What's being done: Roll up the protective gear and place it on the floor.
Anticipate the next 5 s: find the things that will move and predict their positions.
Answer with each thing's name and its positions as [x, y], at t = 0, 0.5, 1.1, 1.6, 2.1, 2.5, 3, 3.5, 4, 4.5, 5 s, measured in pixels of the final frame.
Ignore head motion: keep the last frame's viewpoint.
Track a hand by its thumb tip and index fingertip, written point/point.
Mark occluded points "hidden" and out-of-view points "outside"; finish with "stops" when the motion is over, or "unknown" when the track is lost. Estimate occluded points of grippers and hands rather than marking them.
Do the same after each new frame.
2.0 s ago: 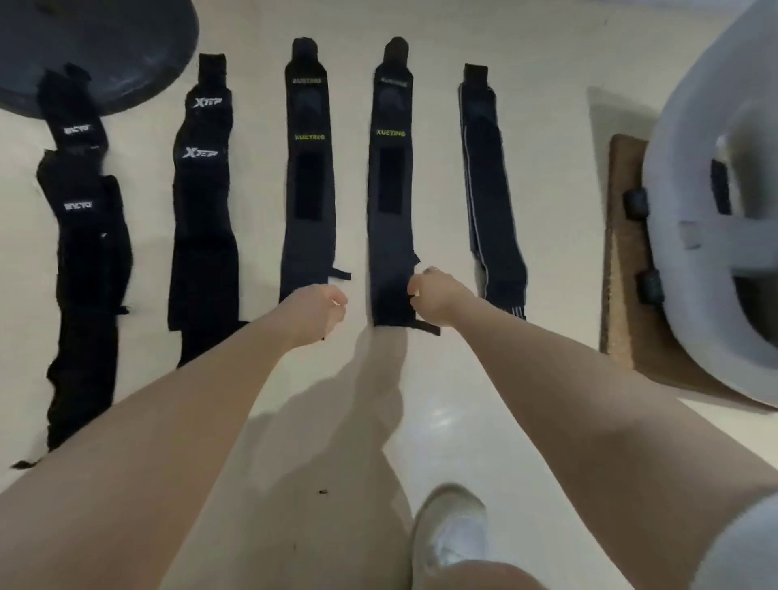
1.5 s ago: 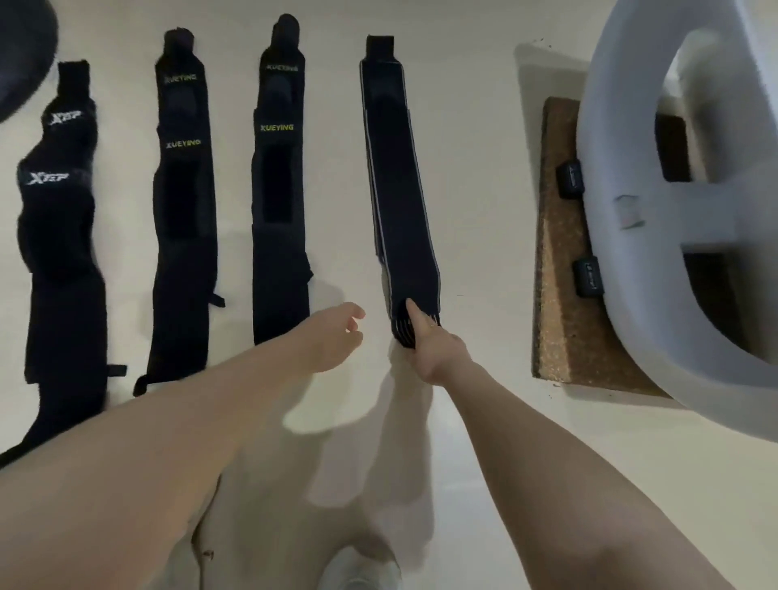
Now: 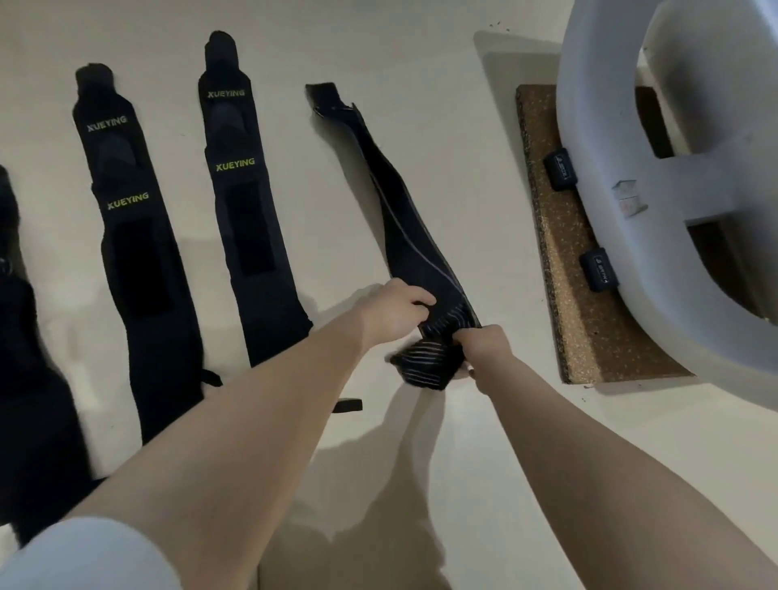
black wrist wraps with grey trim and stripes: [413, 249] [414, 236] [447, 253] [453, 255] [446, 248] [443, 246] [437, 233] [435, 224] [428, 248] [426, 244] [436, 245]
left hand: [423, 303]/[437, 299] [377, 297]/[391, 288] [445, 365]/[449, 362] [452, 401]/[446, 368] [438, 354]/[434, 354] [425, 411]/[430, 381] [425, 320]/[419, 310] [435, 329]/[430, 307] [439, 313]/[431, 304] [429, 316]/[424, 305] [435, 324]/[425, 299]
right hand: [457, 339]/[462, 339] [478, 343]/[464, 325] [485, 383]/[467, 376] [481, 362]/[477, 355] [480, 384]/[462, 362] [466, 343]/[466, 325] [459, 317]/[448, 310] [460, 308]/[453, 295] [453, 313]/[448, 303] [447, 310]/[442, 306] [444, 287]/[447, 284]

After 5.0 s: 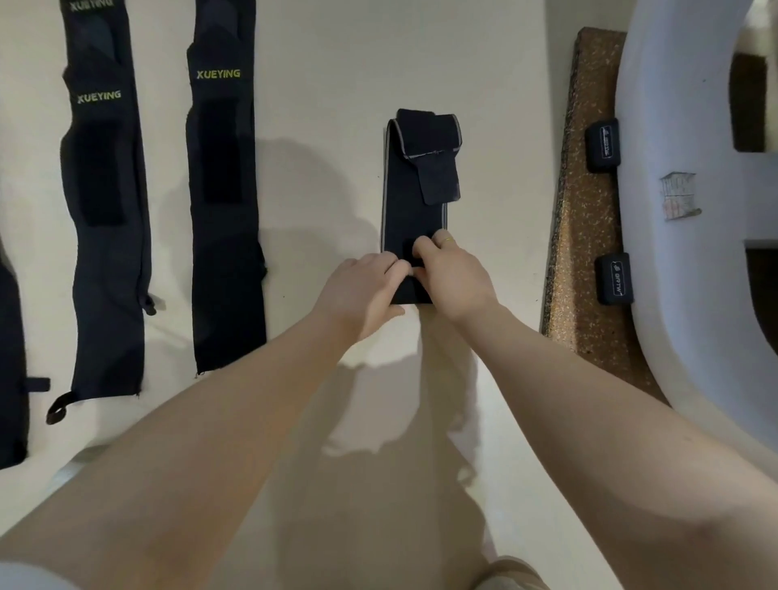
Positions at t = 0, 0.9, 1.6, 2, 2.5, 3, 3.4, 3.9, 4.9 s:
black wrist wraps with grey trim and stripes: [416, 209] [441, 284] [405, 284] [404, 285] [405, 286] [440, 287] [387, 313] [395, 305] [394, 342]
left hand: [402, 301]/[399, 270] [387, 379]/[379, 340] [402, 355]/[409, 321] [401, 350]/[408, 314] [400, 346]/[409, 309] [376, 361]/[390, 338] [358, 294]/[335, 257] [377, 279]/[368, 237] [402, 294]/[385, 252]
right hand: [421, 261]/[427, 259] [427, 310]/[443, 315] [482, 193]/[492, 171] [445, 290]/[437, 265] [433, 219]/[431, 228] [490, 210]/[514, 189] [408, 284]/[385, 315] [428, 233]/[380, 275] [429, 237]/[404, 204]

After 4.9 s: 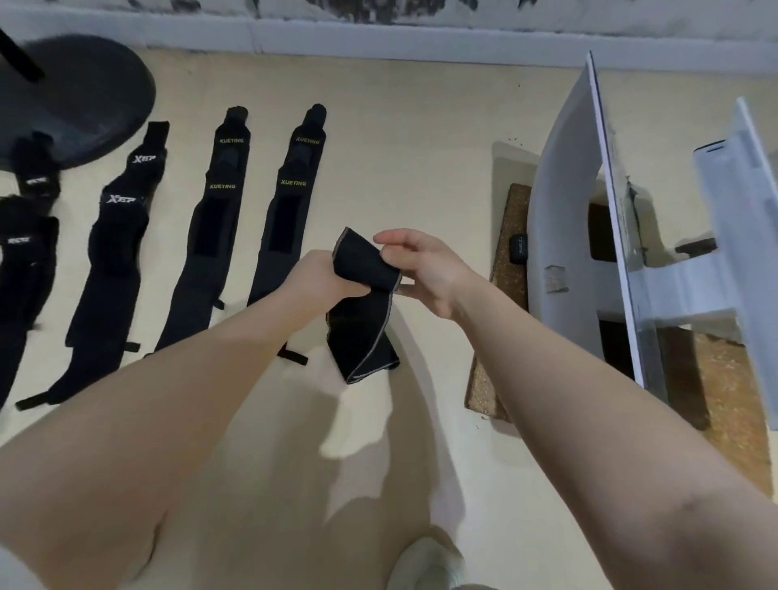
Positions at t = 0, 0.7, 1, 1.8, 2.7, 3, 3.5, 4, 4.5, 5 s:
black wrist wraps with grey trim and stripes: [362, 304] [348, 299] [342, 293] [337, 302] [334, 284] [338, 275] [347, 285] [340, 266] [336, 275] [333, 274]
left hand: [369, 283]/[365, 265] [347, 275]/[352, 260] [339, 270]/[355, 255] [337, 252]/[344, 238] [344, 247]/[350, 236] [333, 244]/[338, 223] [327, 254]/[342, 216] [345, 237]/[338, 202] [343, 257]/[342, 238] [336, 231]/[358, 242]
right hand: [381, 256]/[372, 242] [378, 277]/[377, 245] [379, 267]/[370, 238] [348, 275]/[343, 255] [356, 274]/[330, 247] [353, 238]/[391, 208] [368, 246]/[373, 227] [363, 214]/[369, 215] [339, 231]/[343, 224] [347, 245]/[346, 211]

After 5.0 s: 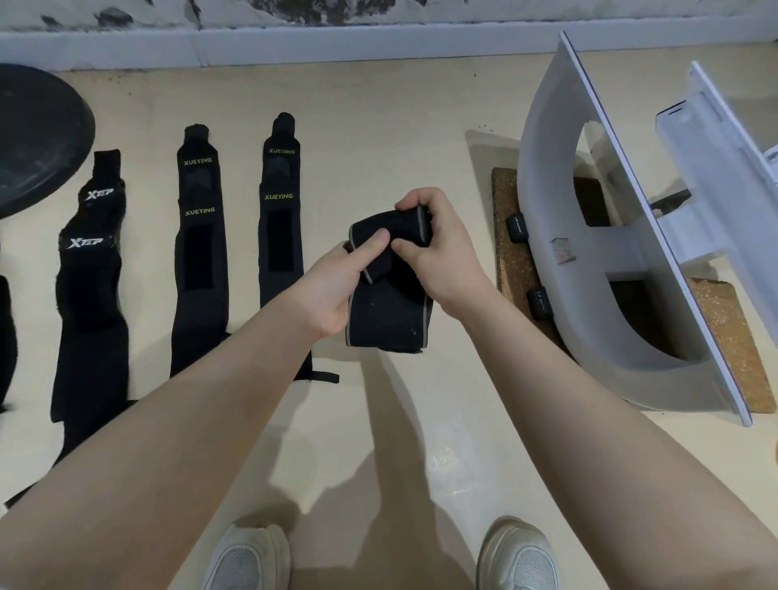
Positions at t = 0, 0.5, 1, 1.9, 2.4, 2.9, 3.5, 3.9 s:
black wrist wraps with grey trim and stripes: [389, 277] [388, 275] [383, 265] [321, 249] [359, 261] [412, 276] [389, 278] [392, 280]
left hand: [387, 232]/[405, 241] [371, 262]/[367, 231] [369, 235]/[369, 228] [304, 254]/[295, 220] [334, 266]/[351, 237] [397, 279]/[404, 282] [373, 268]/[384, 266] [386, 261]/[382, 275]
right hand: [400, 245]/[401, 209] [390, 236]/[390, 234] [386, 240]/[395, 209] [407, 260]/[404, 250] [413, 228]/[407, 221] [461, 199]/[461, 187] [392, 260]/[386, 276] [387, 273]/[387, 269]

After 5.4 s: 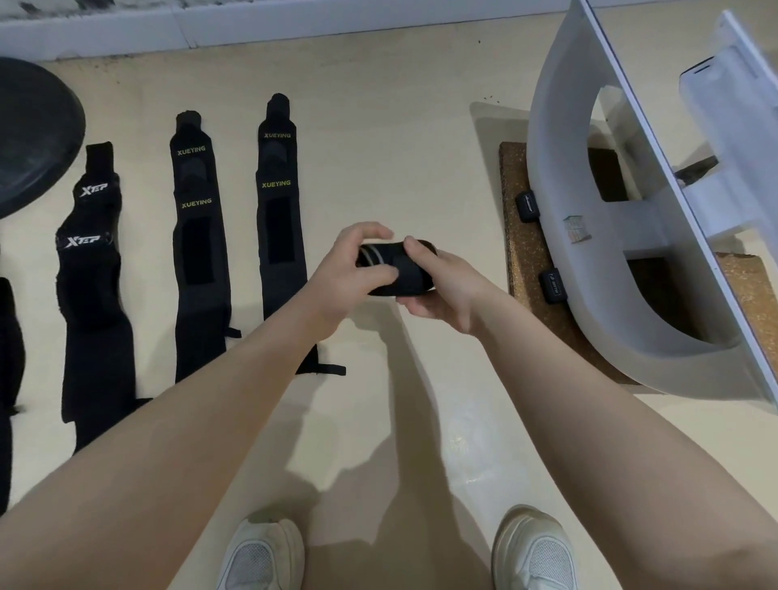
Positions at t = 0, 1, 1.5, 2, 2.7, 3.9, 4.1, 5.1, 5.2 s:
black wrist wraps with grey trim and stripes: [396, 269] [411, 262] stops
black XUEYING wrist wraps: [281, 234] [281, 234] [281, 234] [269, 241] [279, 241] [283, 234] [286, 240] [274, 259] [273, 256]
left hand: [397, 273]/[398, 231] [338, 274]/[345, 278] [279, 349]/[269, 344] [263, 329]/[263, 301] [282, 306]/[278, 317] [282, 258]/[298, 264] [286, 268]/[303, 279] [288, 343]/[296, 334] [287, 345]/[291, 333]
right hand: [401, 239]/[390, 259] [401, 260]/[426, 254] [325, 339]/[327, 341] [284, 326]/[304, 299] [290, 301]/[298, 296] [296, 265]/[303, 274] [294, 291]/[299, 290] [302, 351]/[305, 332] [311, 364]/[293, 347]

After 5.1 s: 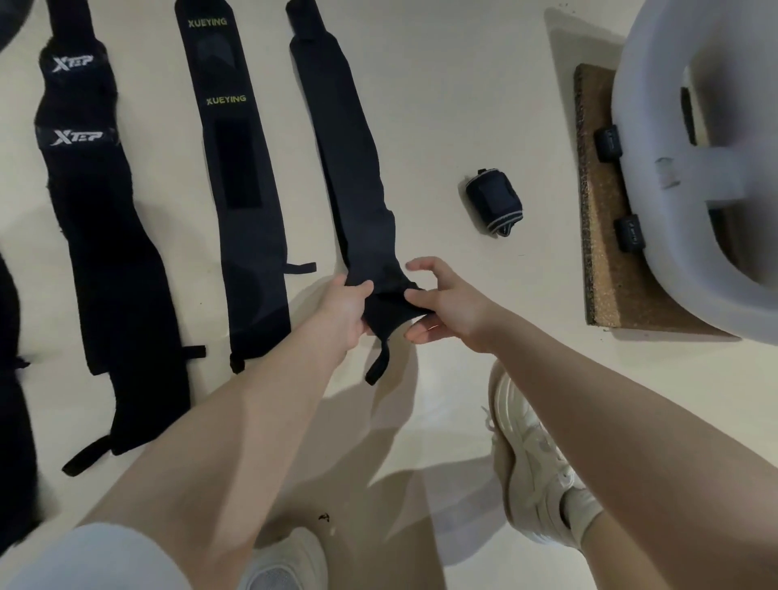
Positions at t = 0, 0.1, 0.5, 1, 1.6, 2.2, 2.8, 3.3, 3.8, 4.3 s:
black XUEYING wrist wraps: [354, 182] [355, 179] [352, 173] [354, 170] [358, 165] [360, 158] [366, 164] [369, 181] [366, 200] [345, 251]
left hand: [370, 285]/[371, 275] [367, 287]/[363, 273] [381, 287]/[377, 286] [386, 265]/[404, 262] [377, 281]/[393, 269] [371, 268]/[392, 256] [386, 257]/[399, 252] [376, 233]/[391, 238] [349, 242]/[344, 233] [308, 229]/[295, 203]
right hand: [407, 295]/[402, 273] [421, 310]/[396, 291] [406, 305]/[399, 301] [407, 284]/[412, 259] [399, 281]/[406, 267] [392, 264]/[391, 249] [387, 241]/[390, 241] [391, 252]/[398, 261] [379, 246]/[365, 235] [332, 263]/[358, 254]

